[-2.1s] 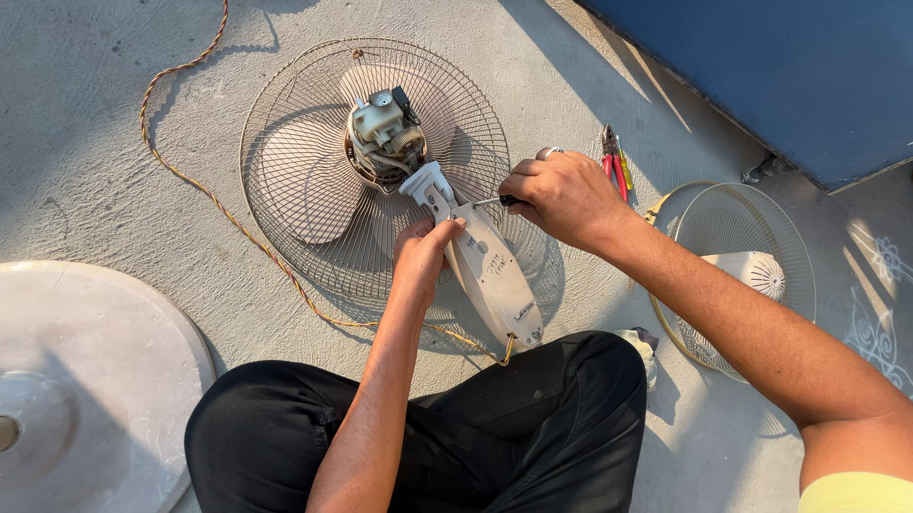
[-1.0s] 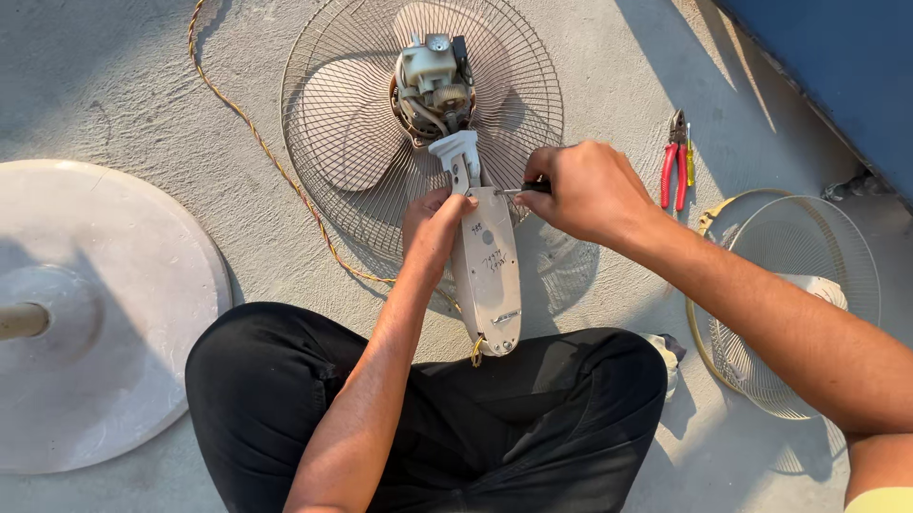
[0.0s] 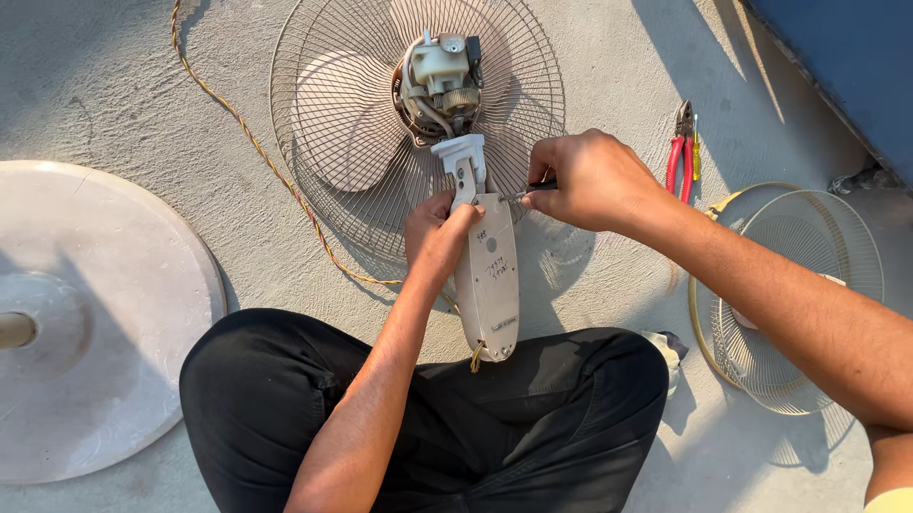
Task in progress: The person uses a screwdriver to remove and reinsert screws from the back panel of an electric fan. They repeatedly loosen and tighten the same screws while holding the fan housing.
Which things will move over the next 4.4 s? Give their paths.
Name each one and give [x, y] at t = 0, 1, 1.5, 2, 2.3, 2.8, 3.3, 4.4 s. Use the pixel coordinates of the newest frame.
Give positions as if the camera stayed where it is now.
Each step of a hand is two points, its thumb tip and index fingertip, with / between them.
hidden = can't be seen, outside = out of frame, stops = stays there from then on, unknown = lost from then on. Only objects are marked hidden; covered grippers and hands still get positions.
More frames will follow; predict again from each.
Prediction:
electric fan with wire guard and white housing: [461, 155] [452, 159] [455, 163] [457, 161] [462, 159] [459, 166] [477, 177] [459, 164]
black-handled screwdriver: [541, 187] [646, 234] [624, 227] [643, 227] [657, 218] [572, 288] [541, 307] [555, 292]
left hand: [473, 210]/[475, 202] [459, 215]/[464, 209] [465, 216]/[466, 209] [469, 215]/[463, 208] [473, 215]/[470, 211] [471, 214]/[467, 210] [503, 305]/[473, 273] [506, 313]/[482, 281]
right hand: [526, 205]/[538, 181] [627, 235]/[634, 236] [608, 228]/[614, 228] [623, 223]/[628, 227] [633, 207]/[636, 206] [553, 280]/[551, 285] [525, 303]/[522, 306] [528, 287]/[532, 282]

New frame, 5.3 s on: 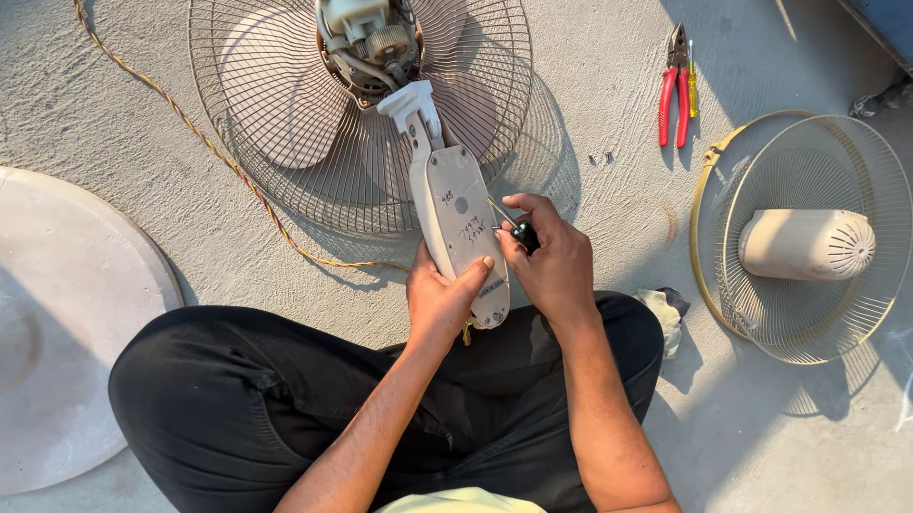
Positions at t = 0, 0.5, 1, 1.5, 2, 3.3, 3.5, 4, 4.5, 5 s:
black-handled screwdriver: [522, 232] [524, 230] [529, 228] [525, 228] [528, 227] [529, 230] [528, 230] [562, 215] [618, 187] [581, 217]
right hand: [499, 231]/[512, 199] [495, 233]/[501, 219] [499, 229]/[500, 225] [495, 222]/[507, 225] [492, 220]/[500, 224] [497, 223]/[495, 209] [494, 220]/[496, 216] [563, 205]/[564, 186] [651, 194]/[660, 174] [603, 227]/[639, 203]

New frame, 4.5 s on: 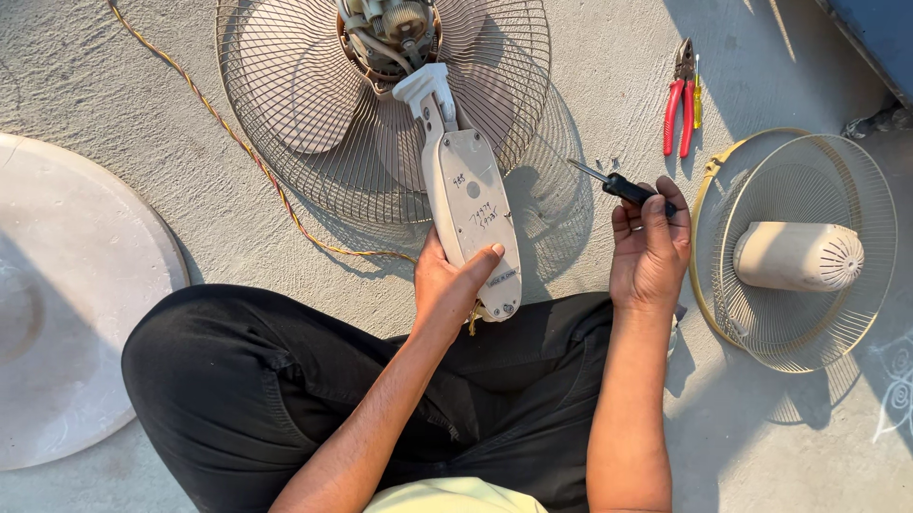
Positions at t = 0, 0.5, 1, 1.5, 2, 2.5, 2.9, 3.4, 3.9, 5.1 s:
black-handled screwdriver: [625, 188] [592, 214] [579, 214] [569, 210] [569, 212] [567, 208] stops
right hand: [658, 197]/[666, 178] [614, 225]/[650, 203] [592, 226]/[628, 202] [586, 218]/[613, 180] [586, 220]/[626, 170] [574, 216]/[624, 167] [560, 202]/[608, 162] [576, 218]/[616, 171] [554, 204]/[617, 163] [557, 197]/[611, 156]

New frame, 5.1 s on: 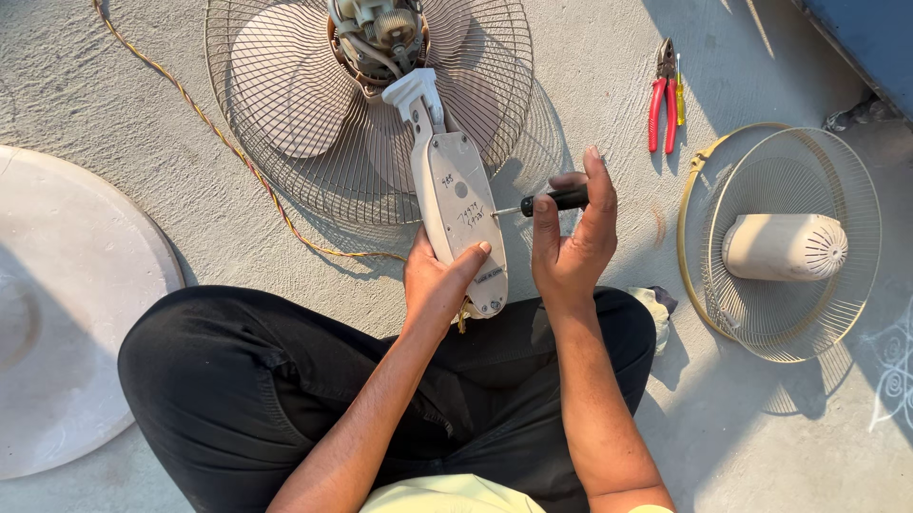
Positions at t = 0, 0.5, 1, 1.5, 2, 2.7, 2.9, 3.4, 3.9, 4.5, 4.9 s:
electric fan with wire guard and white housing: [414, 94] [412, 79] [411, 48] [410, 56] [420, 63] [408, 31] [410, 42] stops
black-handled screwdriver: [546, 202] [533, 176] [528, 136] [542, 150] [552, 175] [533, 165] [541, 168] [536, 161] [540, 156] stops
small metal screw: [494, 214] [489, 201] [483, 170] [491, 172] [499, 186] [485, 161] [489, 167] stops
left hand: [482, 247]/[457, 222] [475, 231]/[464, 203] [468, 212]/[460, 185] [468, 210]/[459, 191] [477, 215]/[467, 194] [462, 185]/[446, 164] [471, 195]/[453, 172] stops
right hand: [540, 196]/[589, 155] [531, 178]/[553, 122] [520, 137]/[545, 75] [544, 158]/[554, 129] [546, 177]/[577, 137] [528, 175]/[561, 141] [539, 174]/[574, 138] [536, 166]/[564, 119] [544, 153]/[578, 114] [528, 148]/[553, 115] [530, 142]/[563, 103]

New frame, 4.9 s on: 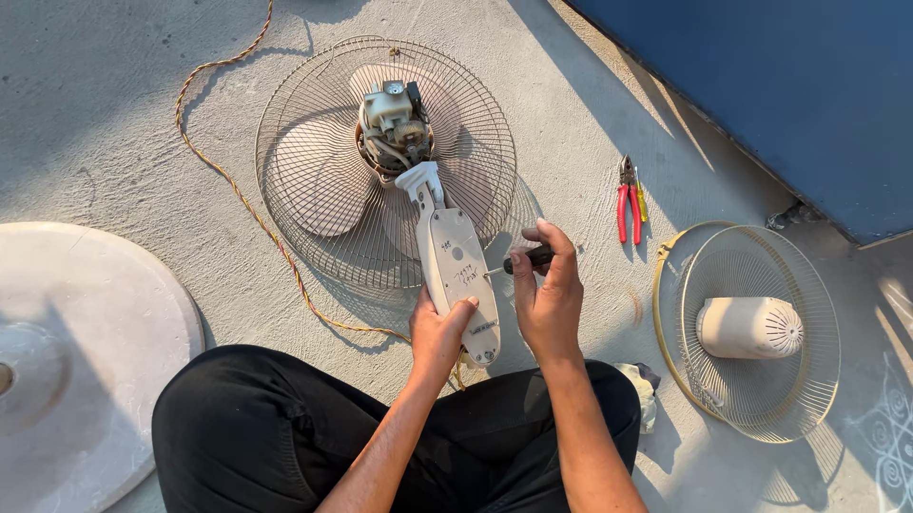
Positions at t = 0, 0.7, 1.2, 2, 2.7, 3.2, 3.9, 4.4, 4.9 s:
electric fan with wire guard and white housing: [419, 181] [428, 181] [421, 182] [431, 180] [428, 194] [434, 194] [433, 198] [440, 194] [420, 181]
black-handled screwdriver: [521, 261] [522, 262] [525, 282] [512, 270] [637, 286] [604, 261] [609, 260] [580, 298] [548, 333]
left hand: [471, 299]/[452, 284] [472, 301]/[454, 286] [469, 302]/[453, 280] [469, 305]/[450, 282] [458, 307]/[445, 293] [462, 308]/[443, 299] [461, 310]/[446, 300] [490, 335]/[456, 299] [475, 322]/[465, 307]
right hand: [515, 254]/[539, 224] [521, 259]/[539, 235] [520, 301]/[529, 279] [504, 288]/[513, 268] [637, 268]/[637, 271] [587, 259]/[593, 261] [589, 256]/[597, 259] [556, 294]/[557, 294] [520, 341]/[522, 336]

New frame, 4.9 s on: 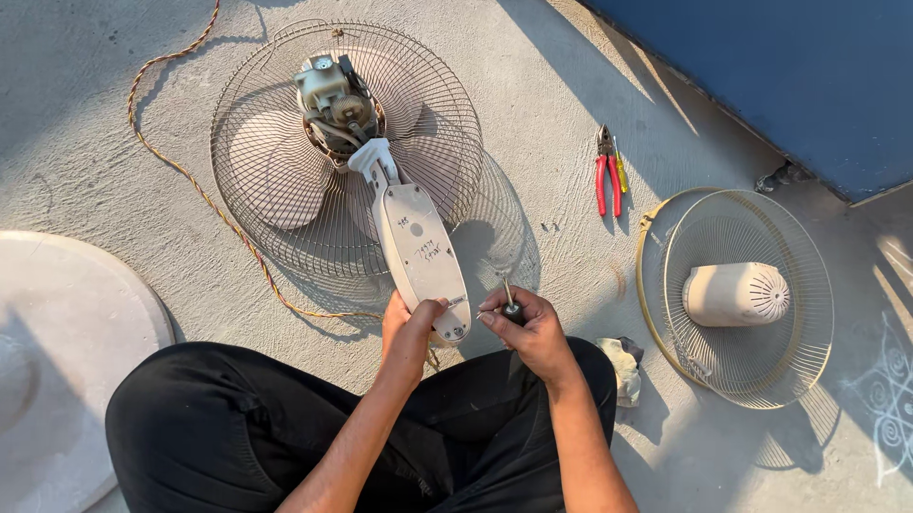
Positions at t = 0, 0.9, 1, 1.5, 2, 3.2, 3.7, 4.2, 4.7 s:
black-handled screwdriver: [512, 309] [499, 321] [498, 321] [497, 318] [496, 318] [504, 315] [502, 315] [504, 312] [510, 302]
small metal screw: [478, 316] [465, 327] [466, 327] [464, 330] hidden [470, 328] [467, 326] [468, 326] [470, 319]
right hand: [485, 319]/[487, 313] [472, 334]/[475, 321] [472, 334]/[475, 321] [468, 333]/[476, 325] [469, 332]/[473, 325] [473, 332]/[483, 325] [467, 331]/[480, 326] [471, 331]/[480, 320] [496, 301]/[494, 274]

